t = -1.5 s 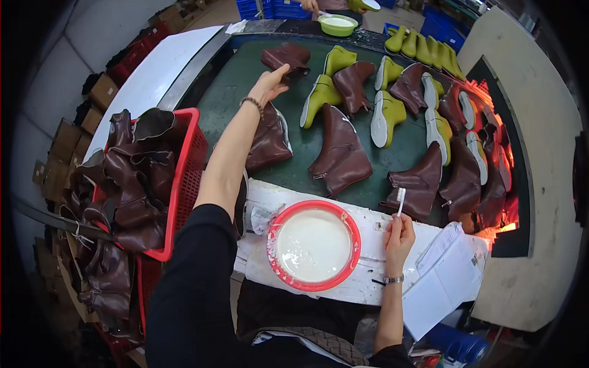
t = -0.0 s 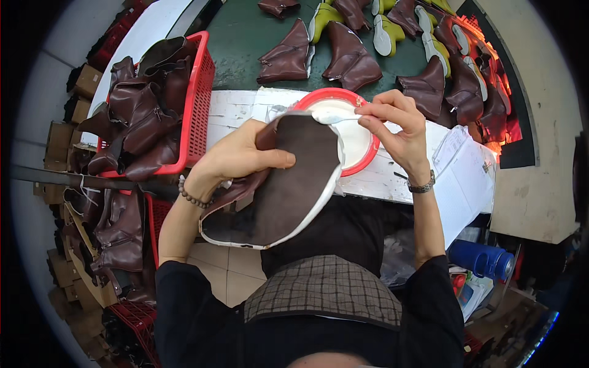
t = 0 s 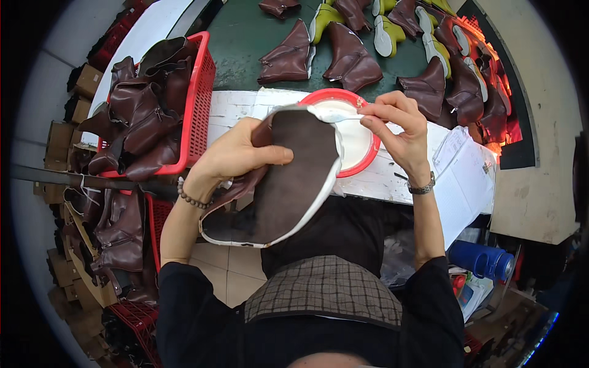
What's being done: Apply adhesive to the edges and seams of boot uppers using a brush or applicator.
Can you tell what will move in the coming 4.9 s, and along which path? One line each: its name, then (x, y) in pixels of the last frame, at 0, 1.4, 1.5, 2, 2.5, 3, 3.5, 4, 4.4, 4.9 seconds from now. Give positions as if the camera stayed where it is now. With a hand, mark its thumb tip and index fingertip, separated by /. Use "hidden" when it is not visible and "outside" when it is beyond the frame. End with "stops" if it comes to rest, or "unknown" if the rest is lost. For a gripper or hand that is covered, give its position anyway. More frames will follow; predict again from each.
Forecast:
white glue brush: (342, 117) (355, 127) (330, 142) (348, 108) (322, 166) (354, 124) (329, 135) (361, 150) (330, 121) (304, 133)
brown leather boot upper: (281, 177) (239, 112) (253, 108) (275, 108) (266, 86) (269, 161) (282, 181) (271, 172) (304, 186) (331, 205)
left hand: (290, 162)/(290, 154) (234, 162)/(218, 120) (245, 163)/(229, 121) (280, 167)/(237, 133) (270, 124)/(241, 105) (224, 196)/(228, 186) (232, 190)/(233, 154) (221, 193)/(226, 160) (249, 204)/(258, 183) (275, 220)/(294, 211)
right hand: (363, 124)/(364, 114) (373, 140)/(373, 133) (349, 150)/(348, 142) (365, 117)/(368, 105) (345, 174)/(344, 167) (372, 129)/(371, 117) (353, 139)/(348, 130) (378, 153)/(374, 144) (353, 126)/(347, 117) (333, 127)/(327, 116)

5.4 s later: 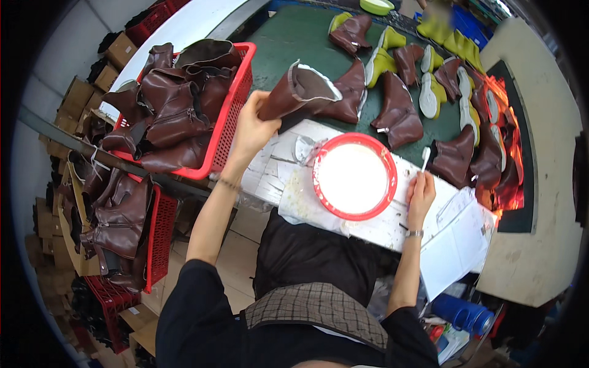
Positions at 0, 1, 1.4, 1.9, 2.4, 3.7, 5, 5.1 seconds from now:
white glue brush: (425, 159) (419, 159) (417, 157) (419, 159) (417, 156) (395, 164) (342, 190) (350, 177)
red plastic basket of boot uppers: (184, 109) (184, 109) (183, 111) (172, 95) (161, 103) stops
brown leather boot upper: (296, 95) (292, 71) stops
brown leather boot upper: hidden (156, 97) (128, 96) (128, 96) (128, 96) (246, 137) (283, 171) (285, 183)
left hand: (279, 121)/(276, 100) (195, 103)/(181, 81) (178, 149)/(165, 145) (144, 130)/(136, 129) (153, 110)/(136, 90) (262, 131)/(226, 100) (283, 169)/(282, 148) (283, 178)/(285, 154)
right hand: (418, 174)/(414, 175) (417, 171)/(412, 171) (416, 170)/(412, 171) (418, 172)/(413, 173) (416, 170)/(411, 171) (406, 177)/(406, 172) (359, 197)/(361, 189) (368, 186)/(369, 178)

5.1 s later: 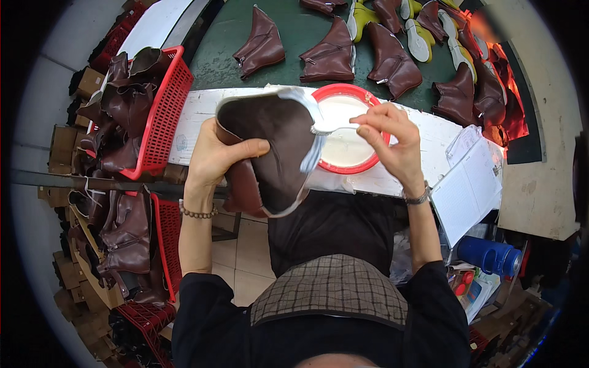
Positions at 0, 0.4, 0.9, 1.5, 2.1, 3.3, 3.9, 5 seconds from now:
white glue brush: (337, 127) (362, 111) (370, 125) (356, 109) (330, 146) (361, 143) (316, 137) (415, 105)
brown leather boot upper: (270, 149) (251, 141) (249, 128) (289, 132) (260, 89) (267, 155) (334, 204) outside
left hand: (266, 144)/(262, 119) (252, 136)/(250, 112) (244, 170)/(231, 123) (269, 181)/(247, 139) (271, 132)/(218, 100) (228, 179)/(235, 152) (281, 210)/(286, 207) outside
right hand: (358, 132)/(357, 123) (379, 117)/(378, 110) (393, 133)/(394, 129) (374, 120)/(374, 113) (353, 155)/(354, 142) (380, 145)/(379, 134) (346, 133)/(340, 123) (415, 120)/(410, 119)

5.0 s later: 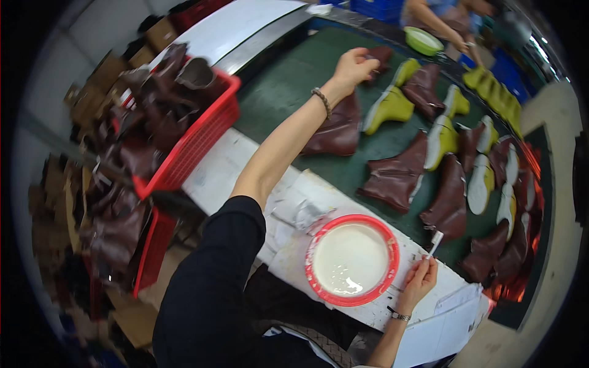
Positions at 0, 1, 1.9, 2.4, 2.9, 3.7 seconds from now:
white glue brush: (433, 246) (430, 234) (370, 271) (343, 284) (383, 273) (383, 247)
brown leather boot upper: (375, 61) (367, 129) stops
brown leather boot upper: hidden (235, 180) (272, 279) (271, 262) (262, 199) (304, 252)
left hand: (378, 63)/(367, 51) (197, 187)/(204, 161) (263, 266)/(272, 248) (256, 252)/(264, 219) (261, 237)/(243, 177) (273, 291)/(250, 249)
right hand: (426, 260)/(422, 257) (424, 251)/(420, 242) (386, 282)/(389, 273) (357, 295)/(361, 289) (392, 284)/(397, 280) (391, 268)/(397, 259)

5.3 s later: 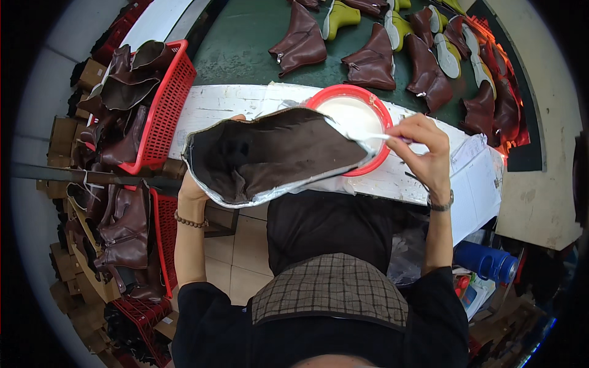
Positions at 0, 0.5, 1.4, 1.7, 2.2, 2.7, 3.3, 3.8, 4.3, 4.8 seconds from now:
white glue brush: (372, 136) (349, 138) (352, 151) (366, 152) (413, 108) (409, 116) (410, 110) (410, 111) (404, 105) (378, 132)
brown leather boot upper: (274, 156) (319, 184) (318, 185) (307, 180) (242, 57) (248, 7) (266, 5) stops
brown leather boot upper: hidden hidden hidden hidden hidden hidden (120, 91) (110, 89) (247, 121) (247, 137)
left hand: (223, 147)/(238, 120) (259, 202)/(277, 178) (253, 210)/(274, 195) (247, 204)/(267, 178) (227, 96)/(229, 96) (260, 26)/(247, 24) (132, 76)/(111, 86) (100, 101)/(88, 97) (251, 147)/(264, 130) (263, 136)/(253, 102)
right hand: (389, 141)/(392, 132) (375, 138)/(375, 128) (373, 150)/(373, 136) (380, 153)/(382, 141) (412, 127)/(409, 122) (408, 136)/(407, 130) (410, 129)/(410, 122) (410, 130)/(410, 124) (412, 123)/(410, 116) (395, 137)/(397, 131)

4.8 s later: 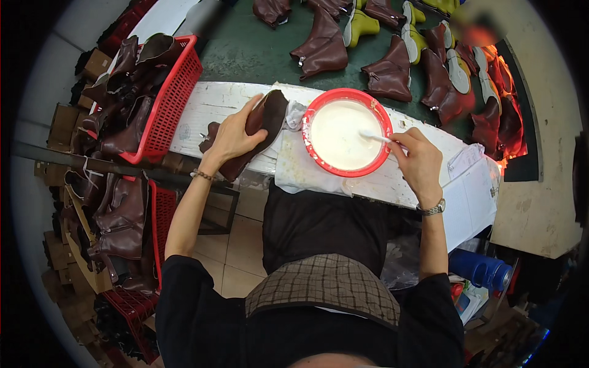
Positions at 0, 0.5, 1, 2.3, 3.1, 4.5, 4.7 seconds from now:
white glue brush: (377, 137) (398, 129) (411, 138) (359, 165) (284, 157) (384, 133) (386, 120)
brown leather boot upper: (250, 133) (292, 157) (359, 193) (297, 153) (270, 86) (296, 112) (310, 118)
left hand: (266, 134)/(259, 100) (296, 154)/(298, 142) (349, 183)/(348, 170) (303, 151)/(306, 146) (261, 76)/(265, 72) (294, 173)/(265, 104) (299, 182)/(281, 109)
right hand: (394, 142)/(397, 137) (397, 142)/(405, 126) (389, 161)/(400, 160) (376, 169)/(378, 156) (264, 169)/(286, 117) (389, 141)/(394, 130) (399, 134)/(400, 126)

